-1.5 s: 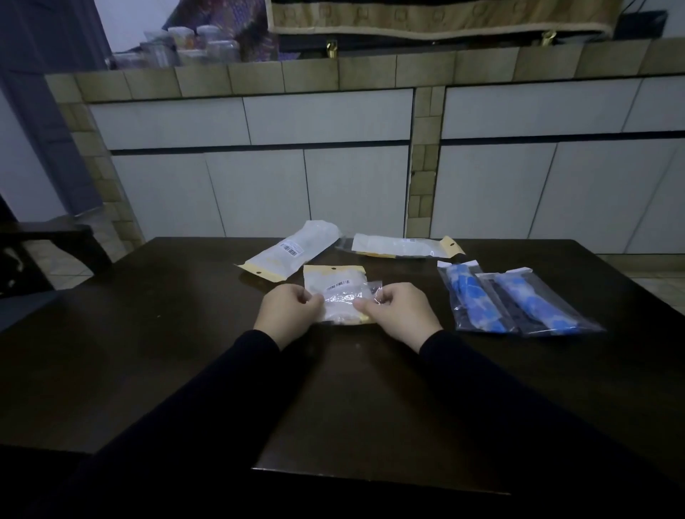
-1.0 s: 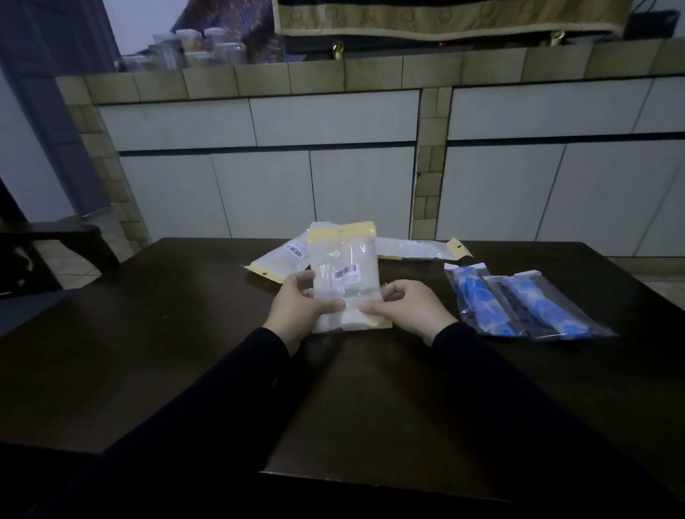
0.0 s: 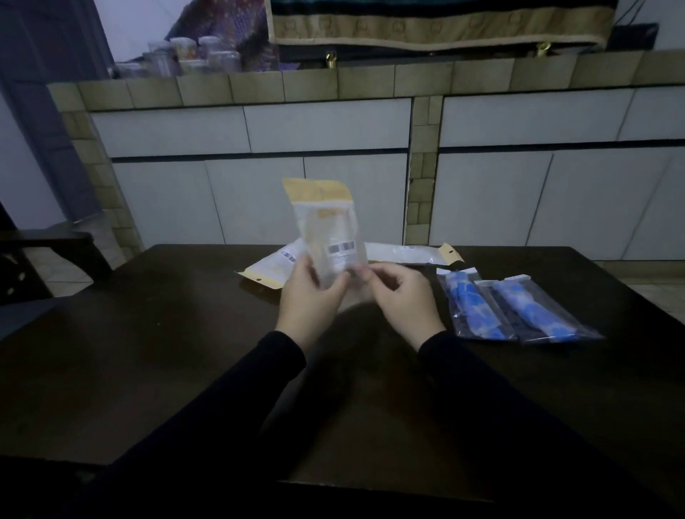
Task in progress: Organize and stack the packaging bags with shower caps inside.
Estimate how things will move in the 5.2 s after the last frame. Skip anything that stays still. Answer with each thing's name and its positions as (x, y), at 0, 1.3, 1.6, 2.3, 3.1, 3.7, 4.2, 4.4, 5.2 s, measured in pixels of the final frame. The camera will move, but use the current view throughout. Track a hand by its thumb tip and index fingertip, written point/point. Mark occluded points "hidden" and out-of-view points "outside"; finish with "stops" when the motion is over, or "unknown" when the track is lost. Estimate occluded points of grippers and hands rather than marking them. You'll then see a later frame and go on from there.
yellow-topped bag with purple shower cap: (330, 244) (448, 296) (440, 299) (424, 314) stops
yellow-topped bag with green shower cap: (405, 255) (405, 255) (405, 255) (395, 250) (378, 241) (369, 240) (370, 256) (371, 262) (358, 217)
left hand: (349, 269)/(334, 258) (450, 295)/(430, 288) (440, 298)/(419, 297) (366, 269)/(356, 251) (363, 244)/(349, 218) (361, 225)/(357, 227) (359, 242)/(349, 258) (362, 254)/(353, 268) (371, 241)/(367, 233)
right hand: (354, 269)/(356, 271) (507, 309)/(511, 301) (511, 308)/(507, 300) (422, 261)/(419, 249) (372, 237)/(374, 236) (374, 228)/(375, 230) (378, 244)/(382, 259) (379, 249)/(381, 265) (370, 236)/(373, 237)

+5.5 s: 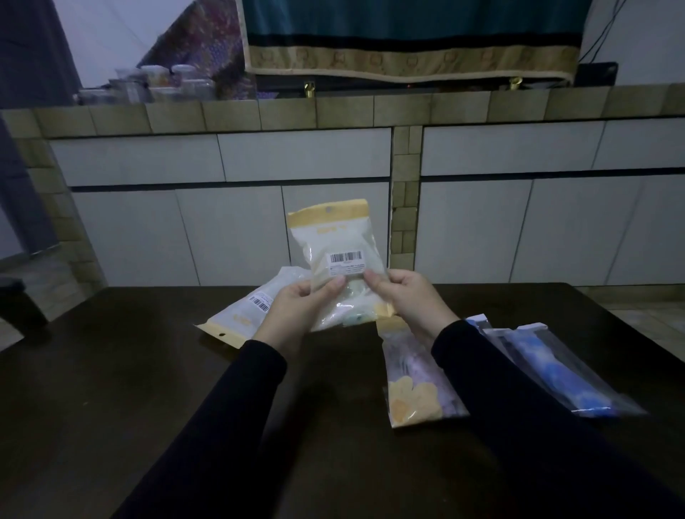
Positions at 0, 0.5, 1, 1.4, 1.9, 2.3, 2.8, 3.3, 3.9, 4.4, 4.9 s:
yellow-topped bag with purple shower cap: (417, 376) (417, 376) (417, 376) (417, 376) (433, 367) (429, 352) (404, 358) (422, 347) stops
yellow-topped bag with green shower cap: (339, 263) (347, 258) (338, 253) (347, 291) (384, 370) (402, 365) (380, 361) (319, 349) stops
yellow-topped bag with lavender-blue shower cap: (253, 308) (253, 308) (253, 308) (253, 308) (253, 308) (253, 308) (253, 308) (265, 303) (275, 310) (257, 334) (271, 351)
clear bag with blue shower cap: (478, 329) (478, 329) (478, 329) (478, 329) (476, 346) (460, 336) (478, 340) (468, 350) stops
wide clear bag with blue shower cap: (559, 372) (559, 372) (559, 372) (559, 372) (566, 372) (535, 356) (531, 350) stops
left hand: (345, 282)/(348, 284) (358, 275)/(340, 276) (333, 279)/(316, 270) (332, 291)/(314, 279) (361, 342)/(340, 315) (424, 386)/(394, 339) (359, 329)/(348, 316) (240, 320)/(234, 321) (256, 321)/(245, 312) (253, 256)/(235, 253) (253, 292)/(236, 281)
right hand: (364, 270)/(361, 285) (358, 258)/(354, 265) (365, 276)/(352, 280) (370, 285)/(365, 287) (461, 350)/(477, 328) (453, 351)/(477, 330) (398, 331)/(408, 310) (275, 309)/(283, 302) (284, 277)/(304, 288) (256, 270)/(264, 273) (268, 286)/(268, 275)

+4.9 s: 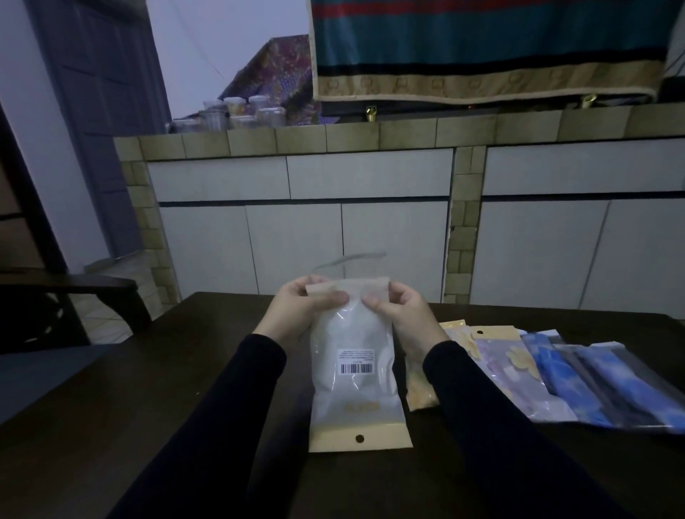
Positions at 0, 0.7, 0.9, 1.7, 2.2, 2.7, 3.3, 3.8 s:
yellow-topped bag with purple shower cap: (512, 372) (512, 372) (512, 372) (512, 372) (512, 372) (512, 372) (496, 375) (484, 363)
yellow-topped bag with green shower cap: (441, 358) (441, 358) (441, 358) (441, 358) (441, 358) (441, 358) (476, 361) (484, 355)
yellow-topped bag with lavender-blue shower cap: (355, 362) (362, 365) (361, 361) (331, 279) (353, 266) (378, 332) (391, 351) (385, 348)
clear bag with blue shower cap: (563, 377) (563, 377) (563, 377) (563, 377) (563, 377) (563, 377) (547, 358) (528, 352)
wide clear bag with blue shower cap: (632, 385) (632, 385) (632, 385) (632, 385) (632, 385) (632, 385) (644, 389) (593, 366)
left hand: (350, 304)/(333, 293) (356, 323)/(339, 307) (356, 314)/(336, 299) (323, 256)/(320, 229) (354, 274)/(322, 259) (365, 337)/(359, 326) (464, 367)/(428, 338) (459, 379)/(421, 346)
right hand: (361, 299)/(360, 289) (387, 297)/(383, 292) (354, 310)/(359, 302) (376, 247)/(374, 259) (379, 283)/(375, 280) (394, 334)/(410, 349) (522, 355)/(537, 334) (507, 360)/(547, 343)

